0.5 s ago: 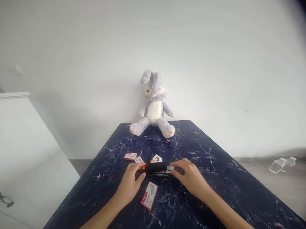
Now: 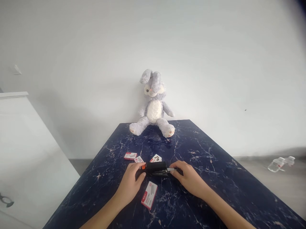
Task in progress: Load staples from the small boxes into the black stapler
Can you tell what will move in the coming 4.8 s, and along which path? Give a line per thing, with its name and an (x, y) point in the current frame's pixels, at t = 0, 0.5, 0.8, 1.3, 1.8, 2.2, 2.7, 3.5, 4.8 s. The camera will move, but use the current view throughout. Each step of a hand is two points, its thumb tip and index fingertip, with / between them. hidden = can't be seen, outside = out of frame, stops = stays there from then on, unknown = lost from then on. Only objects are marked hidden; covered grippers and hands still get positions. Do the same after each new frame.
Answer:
black stapler with orange button: (155, 169) (155, 168) (155, 169) (153, 167) (164, 176) (166, 174) (165, 175) (164, 175) (164, 177)
red and white staple box: (150, 195) (150, 195) (150, 195) (150, 195) (155, 208) (152, 181) (152, 184) (152, 184) (155, 182)
red and white staple box: (139, 160) (139, 160) (139, 160) (139, 160) (139, 160) (139, 160) (139, 160) (141, 177) hidden
red and white staple box: (131, 156) (131, 156) (131, 156) (131, 156) (131, 156) (131, 156) (136, 160) (137, 178) hidden
left hand: (143, 172)/(146, 164) (143, 172)/(147, 164) (146, 176)/(148, 167) (145, 173)/(147, 162) (160, 216)/(165, 189) (145, 188)/(154, 174) (137, 163)/(139, 156) (149, 190)/(149, 170) (162, 202)/(155, 163)
right hand: (173, 169)/(170, 170) (172, 170)/(170, 171) (177, 164)/(177, 156) (167, 186)/(166, 157) (174, 171)/(170, 155) (173, 172)/(168, 157) (172, 174)/(168, 157) (173, 175)/(168, 158) (172, 175)/(161, 166)

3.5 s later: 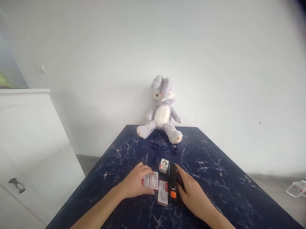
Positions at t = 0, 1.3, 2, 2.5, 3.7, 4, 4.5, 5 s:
red and white staple box: (163, 193) (163, 187) (164, 187) (163, 187) (163, 187) (164, 186) (164, 189) (164, 189)
red and white staple box: (154, 181) hidden hidden hidden hidden hidden (164, 201) (164, 201)
left hand: (156, 195)/(156, 175) (168, 210)/(163, 168) (165, 205)/(163, 179) (165, 209)/(163, 174) (165, 204)/(163, 169) (166, 200)/(164, 168) (160, 163)/(164, 158) (164, 165)/(167, 166)
right hand: (180, 183)/(176, 164) (180, 183)/(169, 172) (179, 185)/(170, 175) (180, 185)/(171, 178) (179, 186)/(172, 179) stops

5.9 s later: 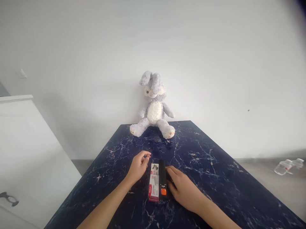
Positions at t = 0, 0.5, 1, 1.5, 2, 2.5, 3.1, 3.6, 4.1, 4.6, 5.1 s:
black stapler with orange button: (163, 179) (162, 179) (163, 180) (163, 178) (163, 179) (169, 172) (216, 154) (217, 157) (217, 157) (210, 152) (135, 158)
red and white staple box: (154, 187) (154, 187) (154, 189) (154, 186) (154, 187) (161, 180) (208, 158) (208, 160) (208, 160) (205, 159) (132, 166)
small white box with black picture: (155, 169) (155, 169) (155, 169) (154, 167) (153, 168) (160, 164) (203, 147) (200, 150) (200, 150) (196, 149) (129, 155)
left hand: (150, 157)/(152, 155) (146, 182)/(151, 163) (151, 204)/(160, 178) (155, 205)/(160, 177) (144, 173)/(147, 160) (166, 198)/(165, 169) (215, 169)/(200, 153) (160, 198)/(162, 175) (158, 198)/(162, 178) (157, 196)/(162, 179) (125, 160)/(127, 155)
right hand: (171, 181)/(162, 174) (171, 181)/(163, 174) (170, 181)/(160, 172) (174, 184)/(165, 162) (174, 176)/(187, 180) (168, 177)/(165, 163) (215, 147)/(217, 143) (163, 194)/(155, 174) (174, 168)/(168, 164) (207, 152)/(204, 154) (137, 154)/(138, 153)

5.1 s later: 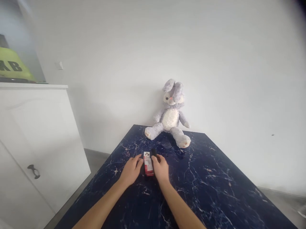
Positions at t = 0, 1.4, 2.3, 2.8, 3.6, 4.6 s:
black stapler with orange button: (154, 159) (142, 155) (144, 156) stops
red and white staple box: (149, 165) (130, 158) (124, 156) (137, 155) (149, 165) (149, 171)
small white box with black picture: (147, 155) (137, 150) stops
left hand: (143, 159)/(144, 154) (136, 164)/(139, 154) (125, 157)/(126, 151) (137, 155)/(138, 154) (145, 164)/(147, 157) (142, 174)/(155, 167)
right hand: (154, 155)/(154, 154) (151, 154)/(146, 152) (157, 158)/(154, 155) (166, 148)/(166, 148) (156, 153)/(156, 154) (154, 157)/(152, 160)

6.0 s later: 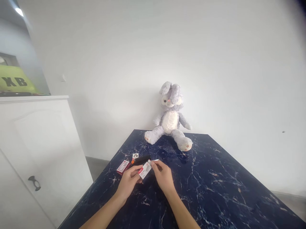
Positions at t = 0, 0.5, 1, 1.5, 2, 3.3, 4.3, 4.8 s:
red and white staple box: (145, 170) (146, 170) (151, 170) (151, 175) (124, 161) (118, 164) (125, 164) (128, 168)
left hand: (143, 171)/(144, 166) (145, 172)/(146, 165) (148, 176)/(150, 168) (150, 183)/(150, 166) (124, 163)/(125, 161) (133, 170)/(135, 161) (126, 165)/(128, 158) (130, 168)/(132, 167)
right hand: (153, 162)/(150, 162) (153, 163)/(151, 162) (156, 162)/(153, 164) (151, 166)/(149, 171) (156, 163)/(154, 163) (150, 171)/(153, 155) (151, 169)/(148, 161) (151, 168)/(148, 163)

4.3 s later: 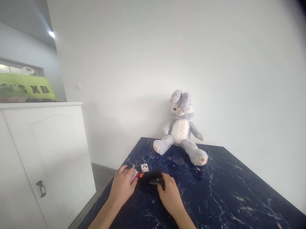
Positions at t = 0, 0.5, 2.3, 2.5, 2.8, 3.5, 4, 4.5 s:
red and white staple box: (133, 176) (137, 181) (120, 183) stops
left hand: (135, 177)/(136, 169) (140, 182)/(141, 181) (108, 165)/(111, 166) (114, 165)/(116, 168) (162, 196)/(164, 199) (193, 216)/(194, 199) (193, 217)/(194, 199) (194, 218)/(196, 203)
right hand: (162, 184)/(158, 175) (162, 183)/(158, 176) (219, 181)/(229, 198) unknown

